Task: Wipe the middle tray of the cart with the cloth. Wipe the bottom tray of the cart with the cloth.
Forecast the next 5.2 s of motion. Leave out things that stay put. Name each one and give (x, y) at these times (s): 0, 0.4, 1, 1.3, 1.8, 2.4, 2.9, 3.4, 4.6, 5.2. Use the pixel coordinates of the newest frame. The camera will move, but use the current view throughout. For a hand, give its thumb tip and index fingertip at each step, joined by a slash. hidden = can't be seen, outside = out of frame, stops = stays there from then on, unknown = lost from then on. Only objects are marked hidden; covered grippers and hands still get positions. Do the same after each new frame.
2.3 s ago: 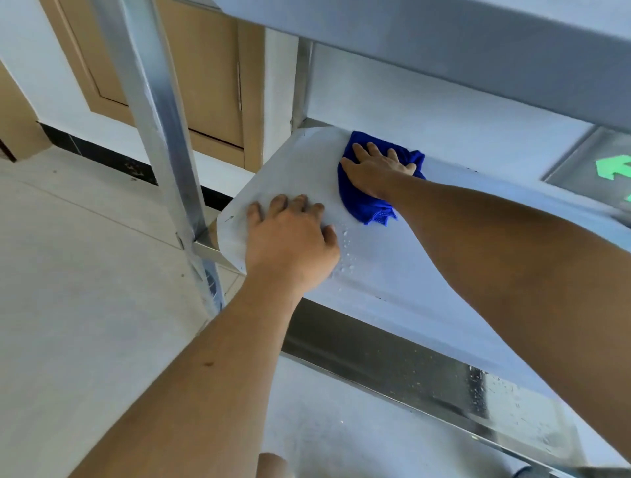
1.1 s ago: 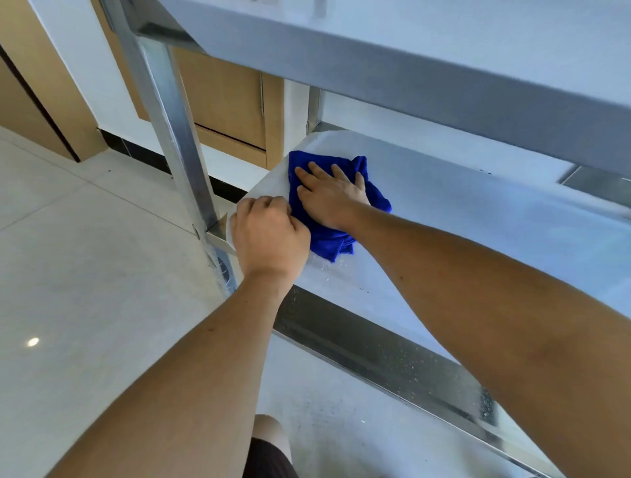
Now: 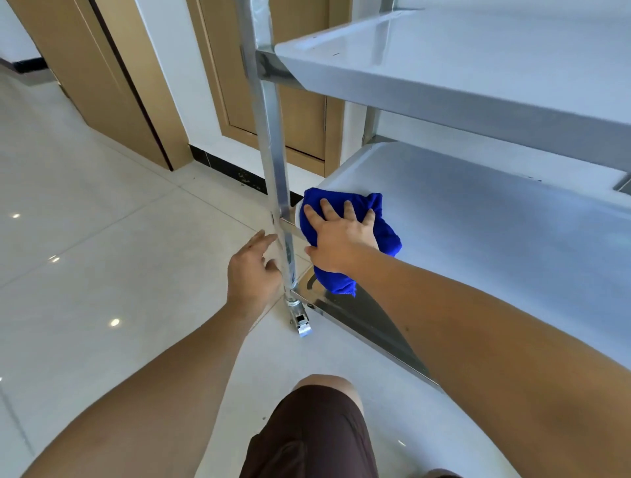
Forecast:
blue cloth: (347, 235) (331, 240) (360, 323) (334, 309) (345, 279) (352, 251) (355, 252) (361, 234) (357, 264) (394, 332)
left hand: (273, 262)/(274, 235) (258, 282)/(258, 260) (267, 307)/(268, 287) (286, 314)/(292, 297) (328, 275)/(328, 268) (333, 278)/(323, 262) (338, 280)/(325, 265) (338, 280)/(324, 278) (327, 276)/(325, 272) (340, 281)/(335, 277)
right hand: (308, 244)/(307, 203) (307, 270)/(288, 235) (343, 322)/(329, 308) (310, 315)/(319, 295) (332, 279)/(347, 260) (337, 242)/(357, 230) (348, 244)/(360, 231) (361, 225)/(371, 218) (345, 266)/(349, 260) (379, 320)/(385, 310)

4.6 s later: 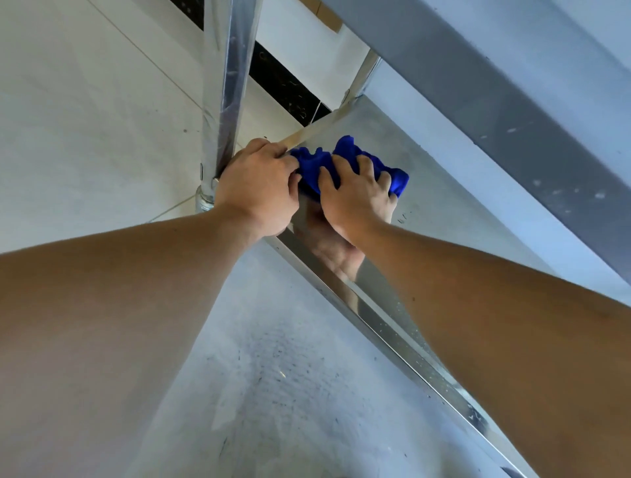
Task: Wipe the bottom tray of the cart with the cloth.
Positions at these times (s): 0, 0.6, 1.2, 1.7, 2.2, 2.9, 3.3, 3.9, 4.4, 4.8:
blue cloth: (347, 171) (386, 293) (418, 213) (420, 184) (425, 205) (448, 345) (465, 349) (497, 273) (516, 275) (516, 330)
left hand: (295, 172)/(289, 168) (315, 190)/(304, 180) (365, 213)/(359, 205) (367, 215)/(361, 201) (366, 210)/(355, 203) (413, 247)/(398, 231) (454, 285)/(447, 277) (464, 281)/(448, 264) (465, 284)/(448, 257) (467, 284)/(444, 264)
right hand: (327, 166)/(332, 161) (369, 270)/(375, 256) (403, 189)/(413, 184) (408, 164)/(427, 164) (407, 189)/(422, 178) (430, 326)/(453, 295) (449, 329)/(477, 301) (473, 250)/(491, 241) (503, 253)/(516, 251) (503, 305)/(520, 294)

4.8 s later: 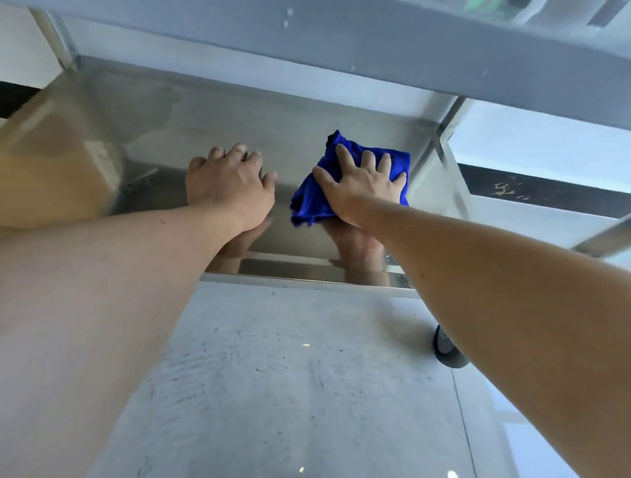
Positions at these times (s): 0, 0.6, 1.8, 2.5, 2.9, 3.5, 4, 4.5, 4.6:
blue cloth: (351, 181) (402, 247) (409, 157) (347, 141) (202, 142) (22, 179) (152, 213) (317, 234) (351, 238)
left hand: (270, 171)/(253, 167) (305, 178)/(292, 164) (373, 196)/(357, 184) (249, 174)/(239, 183) (108, 189)/(109, 194) outside (42, 213)/(40, 185) (261, 205)/(259, 191) (295, 210)/(293, 197)
right hand: (319, 167)/(340, 149) (368, 233)/(388, 200) (390, 138)/(418, 142) (319, 131)/(343, 131) (152, 139)/(191, 122) outside (77, 235)/(133, 172) (274, 250)/(313, 193) (311, 257)/(346, 198)

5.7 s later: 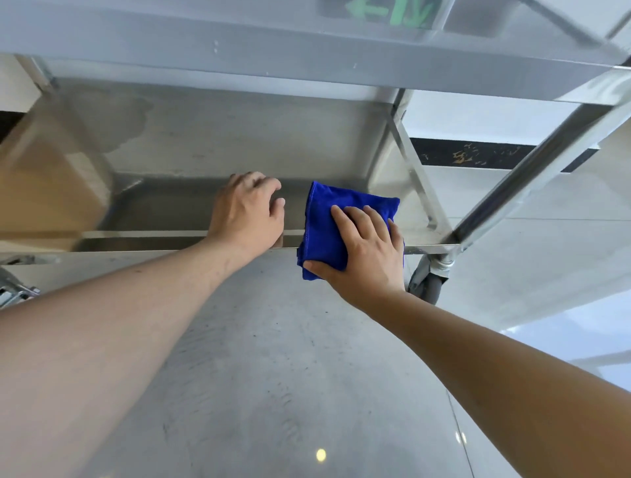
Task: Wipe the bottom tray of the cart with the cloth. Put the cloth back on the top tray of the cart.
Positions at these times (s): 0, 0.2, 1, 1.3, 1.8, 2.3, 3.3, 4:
blue cloth: (345, 229) (312, 228) (190, 278) (152, 311) hidden hidden hidden hidden
left hand: (276, 198)/(274, 191) (242, 190)/(239, 182) (78, 254)/(74, 232) outside unknown
right hand: (307, 259)/(337, 208) (274, 264)/(297, 210) (176, 318)/(163, 269) (130, 352)/(121, 280) unknown

